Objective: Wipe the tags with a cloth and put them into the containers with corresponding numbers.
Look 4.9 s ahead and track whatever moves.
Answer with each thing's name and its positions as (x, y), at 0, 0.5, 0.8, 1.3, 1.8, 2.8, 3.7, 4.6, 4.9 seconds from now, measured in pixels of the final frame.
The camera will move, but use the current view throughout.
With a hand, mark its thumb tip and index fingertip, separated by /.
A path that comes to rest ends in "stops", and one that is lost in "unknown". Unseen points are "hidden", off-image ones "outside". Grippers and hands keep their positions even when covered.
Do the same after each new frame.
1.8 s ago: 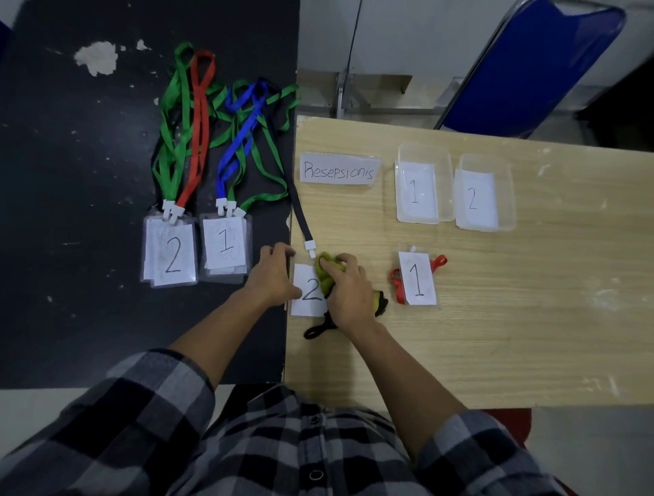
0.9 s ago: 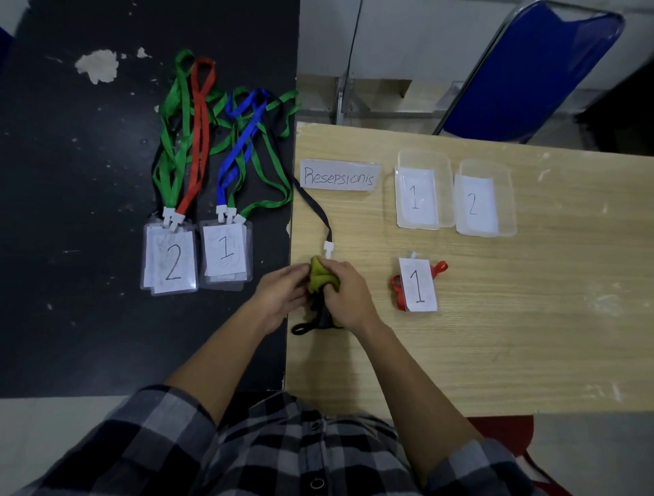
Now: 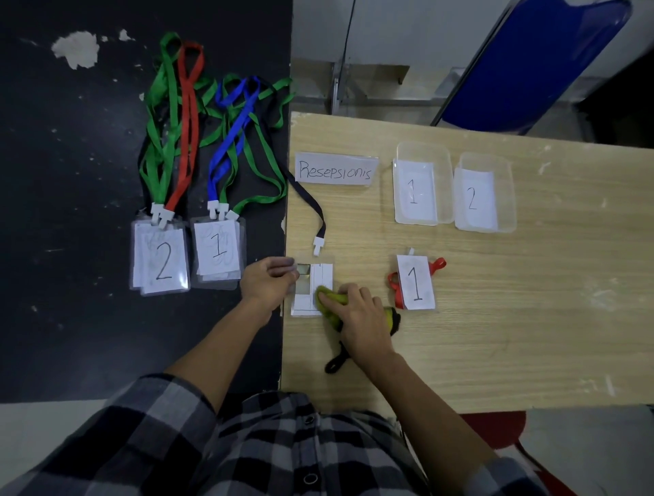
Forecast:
yellow-green and black cloth: (337, 309) (327, 307) (321, 270) (331, 275) stops
tag 2 with black lanyard: (312, 288) (308, 284) (276, 279) (288, 259) (264, 217) outside (303, 28) (303, 39) (335, 146)
left hand: (298, 273)/(293, 262) (290, 274)/(286, 263) (272, 257)/(265, 251) (296, 263)/(302, 242) (251, 169)/(264, 189) unknown
right hand: (346, 321)/(323, 290) (337, 316)/(313, 287) (324, 263)/(338, 228) (303, 228)/(291, 239) (315, 156)/(291, 153) (236, 45)/(184, 45) outside (337, 101)/(303, 100) (357, 106)/(333, 117)

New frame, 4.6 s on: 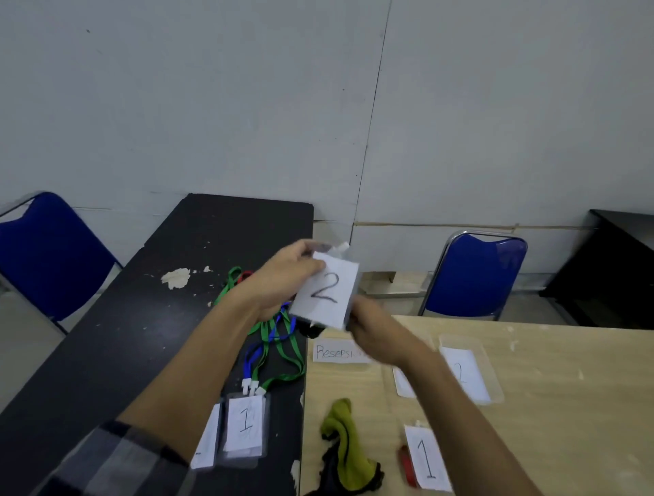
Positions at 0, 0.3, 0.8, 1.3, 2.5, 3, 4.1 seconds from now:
tag 2 with black lanyard: (325, 289) (341, 333) (367, 374) (449, 436) (483, 446) stops
left hand: (322, 262)/(332, 248) (339, 307)/(347, 292) (358, 344)/(359, 327) (439, 392)/(439, 371) (385, 450)/(388, 437) (346, 451)/(358, 446) (206, 468)/(217, 458)
right hand: (341, 311)/(324, 312) (352, 313)/(339, 319) (387, 352)/(366, 347) (448, 427)/(444, 409) (491, 442)/(500, 434) (384, 448)/(379, 435) (258, 416)/(264, 416)

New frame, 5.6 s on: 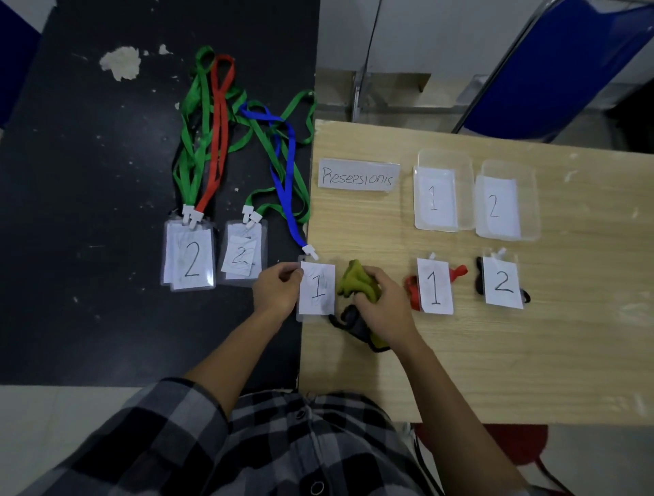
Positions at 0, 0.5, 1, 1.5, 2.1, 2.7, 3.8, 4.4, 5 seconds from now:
yellow-green and black cloth: (359, 300) (343, 298) (340, 288) (328, 286) (345, 294) (338, 304) (323, 316) (328, 304) (315, 305)
right hand: (360, 296)/(356, 271) (348, 303)/(327, 276) (350, 292)/(329, 263) (338, 293)/(314, 267) (357, 301)/(333, 270) (348, 312)/(322, 288) (329, 321)/(306, 302) (337, 309)/(317, 286) (324, 312)/(301, 287)

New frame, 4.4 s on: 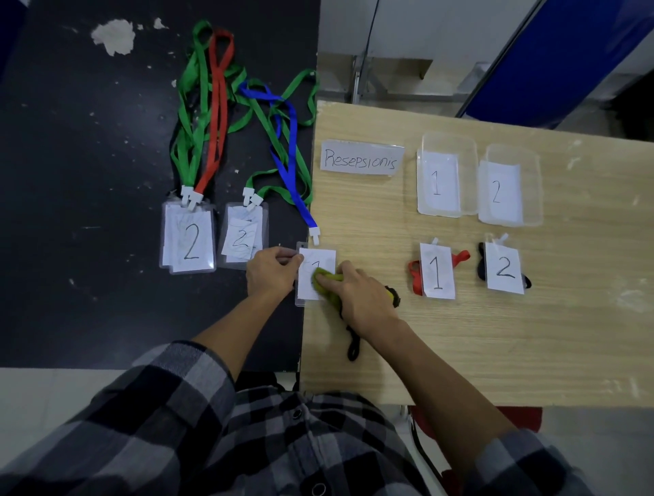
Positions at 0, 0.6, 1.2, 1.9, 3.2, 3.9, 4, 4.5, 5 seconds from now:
yellow-green and black cloth: (331, 287) (318, 288) (325, 265) (329, 299) (329, 255) (345, 264) stops
tag 1 with blue lanyard: (316, 274) (314, 278) (315, 276) (316, 277) (287, 273) (248, 48) outside outside (292, 28)
left hand: (301, 254)/(298, 254) (295, 257)/(297, 253) (292, 259)/(297, 253) (292, 260)/(297, 255) (265, 245)/(273, 242) outside outside unknown
right hand: (340, 293)/(319, 269) (327, 296)/(304, 270) (335, 275)/(314, 247) (336, 304)/(313, 282) (331, 249)/(331, 211) (281, 46)/(252, 21) (279, 16)/outside (276, 85)/(246, 92) (349, 24)/(319, 6)

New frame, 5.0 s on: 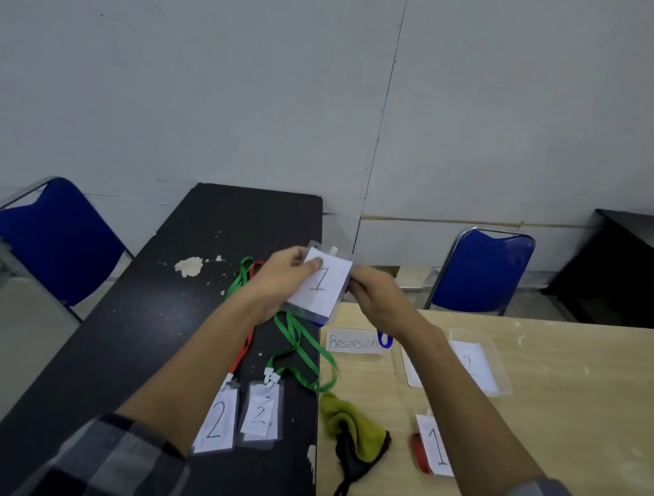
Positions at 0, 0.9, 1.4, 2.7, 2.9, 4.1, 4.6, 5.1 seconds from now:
tag 1 with blue lanyard: (321, 282) (335, 253) (336, 294) (406, 447) (436, 447) stops
left hand: (321, 258)/(324, 261) (328, 228)/(326, 224) (337, 267)/(338, 269) (392, 418)/(401, 401) (408, 422)/(399, 409) (422, 442)/(406, 430) (353, 432)/(357, 439) (239, 449)/(248, 444)
right hand: (347, 280)/(332, 272) (327, 321)/(313, 321) (356, 306)/(337, 296) (406, 436)/(398, 424) (438, 440)/(435, 430) (447, 430)/(457, 424) (376, 431)/(375, 425) (266, 431)/(273, 424)

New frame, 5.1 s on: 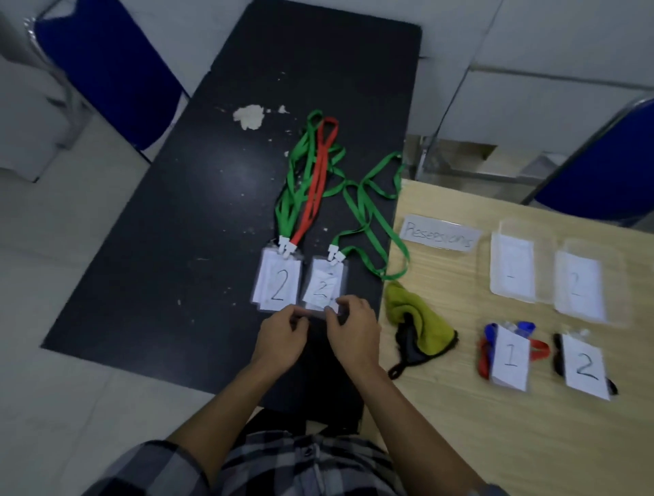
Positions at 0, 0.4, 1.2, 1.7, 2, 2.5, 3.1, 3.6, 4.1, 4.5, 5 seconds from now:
yellow-green and black cloth: (419, 327) (419, 327) (419, 327) (399, 312) (439, 338) (419, 339) (410, 332) (407, 334) (396, 322) (387, 323) (394, 339)
crumpled tag 2 with green lanyard: (324, 285) (325, 283) (369, 324) (362, 337) (387, 343) stops
left hand: (302, 319)/(311, 316) (292, 311)/(299, 309) (349, 308)/(355, 305) (347, 323)/(352, 317) (371, 325)/(377, 319) (378, 320)/(376, 319) (377, 320)/(376, 320) (378, 322)/(378, 321) (377, 324)/(375, 319) (371, 327)/(371, 321) (370, 327)/(373, 322)
right hand: (329, 308)/(336, 302) (315, 288)/(351, 280) (378, 321)/(385, 319) (398, 314)/(404, 295) (442, 332)/(444, 322) (418, 336)/(417, 314) (415, 346)/(405, 314) (399, 341)/(403, 320) (398, 328)/(395, 315) (386, 336)/(379, 319) (397, 350)/(386, 332)

